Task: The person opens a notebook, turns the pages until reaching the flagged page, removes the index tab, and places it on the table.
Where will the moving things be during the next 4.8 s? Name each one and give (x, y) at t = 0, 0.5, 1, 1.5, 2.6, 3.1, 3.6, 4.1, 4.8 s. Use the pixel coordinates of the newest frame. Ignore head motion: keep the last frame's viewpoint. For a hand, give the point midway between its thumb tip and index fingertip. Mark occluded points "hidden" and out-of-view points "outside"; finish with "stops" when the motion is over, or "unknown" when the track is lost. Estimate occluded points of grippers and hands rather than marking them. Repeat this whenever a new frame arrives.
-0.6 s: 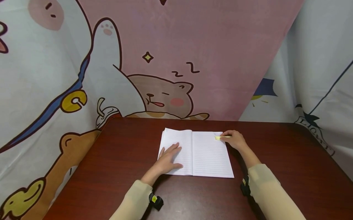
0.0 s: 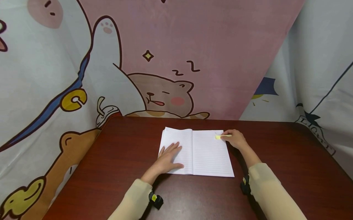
yellow index tab: (223, 136) (224, 136) (225, 136) (232, 135) (239, 138) stops
right hand: (226, 137) (227, 137) (228, 136) (235, 136) (242, 138) (241, 140) (241, 140) (240, 140) (246, 138)

